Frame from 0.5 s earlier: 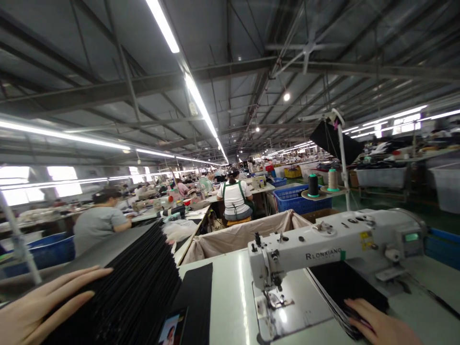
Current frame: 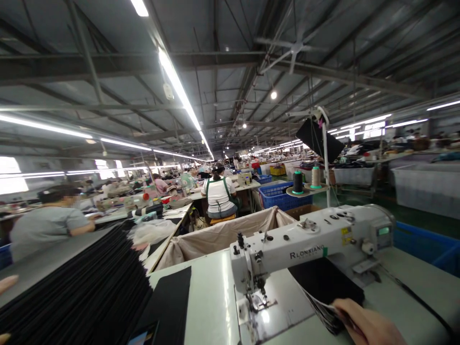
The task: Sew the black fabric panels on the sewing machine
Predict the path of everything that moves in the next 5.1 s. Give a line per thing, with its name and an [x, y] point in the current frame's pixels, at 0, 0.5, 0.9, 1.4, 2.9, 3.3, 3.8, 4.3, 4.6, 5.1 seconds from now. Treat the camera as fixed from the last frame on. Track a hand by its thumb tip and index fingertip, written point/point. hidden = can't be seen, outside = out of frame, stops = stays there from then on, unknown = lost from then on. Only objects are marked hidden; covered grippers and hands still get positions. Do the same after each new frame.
black fabric panel: [326, 282] outside outside outside outside outside [244, 341] [239, 324] [237, 307] [234, 292]
right hand: [346, 325]/[333, 312] outside [263, 332]/[250, 317] [273, 336]/[257, 316] stops

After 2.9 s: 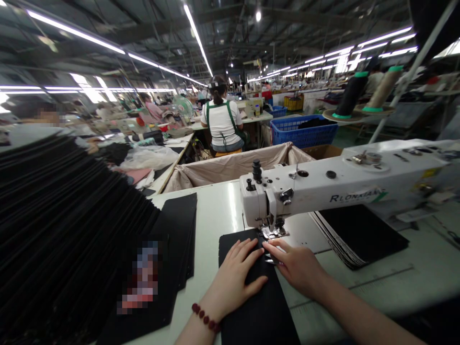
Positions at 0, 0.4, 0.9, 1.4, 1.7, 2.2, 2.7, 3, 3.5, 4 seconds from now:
black fabric panel: [255, 292] [252, 277] [251, 264] [246, 249] [244, 235] [241, 222] [237, 212] [236, 212] [236, 213] [228, 249]
left hand: [263, 278]/[266, 251] [262, 277]/[264, 250] [261, 276]/[264, 251] [260, 275]/[263, 250] [259, 274]/[262, 249] [258, 268]/[261, 247] [259, 265]/[258, 238] unknown

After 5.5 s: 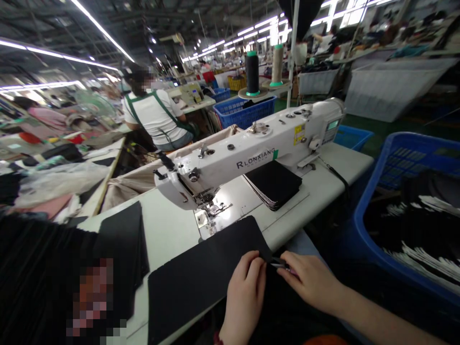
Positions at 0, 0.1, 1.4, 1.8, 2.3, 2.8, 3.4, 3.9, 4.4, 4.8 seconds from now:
black fabric panel: [207, 271] [208, 272] [215, 271] stops
small metal thread snips: [279, 265] [276, 266] [258, 265] [259, 264] [259, 264] [260, 264] [261, 263] [261, 263] [261, 264] [267, 257]
left hand: [261, 271]/[266, 263] [261, 273]/[267, 265] [95, 275]/[98, 253] [85, 282]/[90, 256] [71, 333]/[66, 308] [73, 321]/[70, 298] [71, 315]/[62, 293] [62, 344]/[52, 322] [71, 344]/[60, 323] [177, 310]/[168, 282]
right hand: [283, 270]/[285, 272] [279, 270]/[282, 273] [262, 272]/[250, 252] [263, 272]/[250, 251] [263, 274]/[251, 253] [265, 272]/[252, 253] [267, 271]/[254, 253] unknown

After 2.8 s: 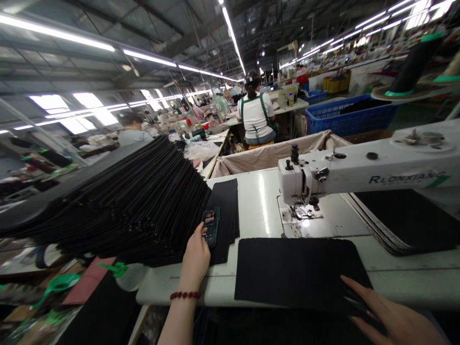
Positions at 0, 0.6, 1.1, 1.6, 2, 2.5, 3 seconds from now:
black fabric panel: [302, 271] [302, 271] [302, 271] [302, 271] [301, 271] [299, 270] [319, 258]
small metal thread snips: [356, 301] [355, 300] [355, 301] [355, 301] [372, 301] [390, 299] hidden
left hand: [204, 238]/[204, 223] [204, 234]/[203, 217] [199, 248]/[198, 231] [201, 251]/[199, 234] [266, 281]/[265, 253] [329, 339]/[334, 307] [274, 279]/[281, 266]

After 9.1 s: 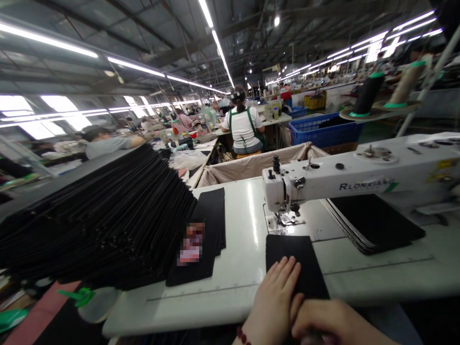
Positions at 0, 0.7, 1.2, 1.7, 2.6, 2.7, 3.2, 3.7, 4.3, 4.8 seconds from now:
black fabric panel: [295, 275] [275, 269] [276, 262] [276, 263] [273, 256] [273, 254] [271, 241] [266, 227] [262, 210] [258, 200]
left hand: [300, 296]/[302, 266] [276, 251]/[278, 234] [277, 247]/[281, 230] [277, 246]/[282, 229] [276, 244]/[281, 229] [276, 244]/[281, 229] [276, 245]/[280, 229] [276, 244]/[280, 229] [276, 243]/[279, 228] [276, 241]/[277, 222]
right hand: [306, 315]/[298, 315] [298, 245]/[284, 230] stops

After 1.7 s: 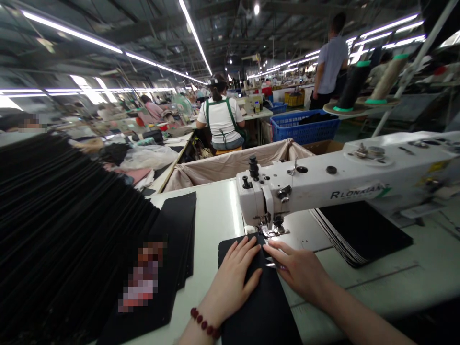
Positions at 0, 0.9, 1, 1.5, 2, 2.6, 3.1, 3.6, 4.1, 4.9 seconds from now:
black fabric panel: [257, 294] [253, 285] [253, 281] [250, 263] [245, 244] [240, 222] [235, 211] [234, 209] [235, 211] [234, 332]
small metal thread snips: [272, 263] [272, 263] [272, 263] [272, 263] [272, 262] [273, 262] [273, 261] [273, 260] [273, 260] [284, 272]
left hand: [258, 270]/[264, 248] [257, 267]/[263, 247] [257, 267]/[263, 247] [257, 268]/[262, 247] [257, 266]/[261, 246] [257, 266]/[261, 245] [257, 262]/[258, 238] [257, 262]/[257, 236] [256, 261]/[253, 234] outside/[251, 314]
right hand: [283, 265]/[265, 246] [284, 266]/[265, 247] [284, 266]/[265, 247] [283, 265]/[266, 247] [282, 264]/[265, 247] [283, 266]/[266, 247] [283, 266]/[266, 248] [285, 266]/[266, 248] [284, 265]/[266, 247] [294, 282]/[274, 262]

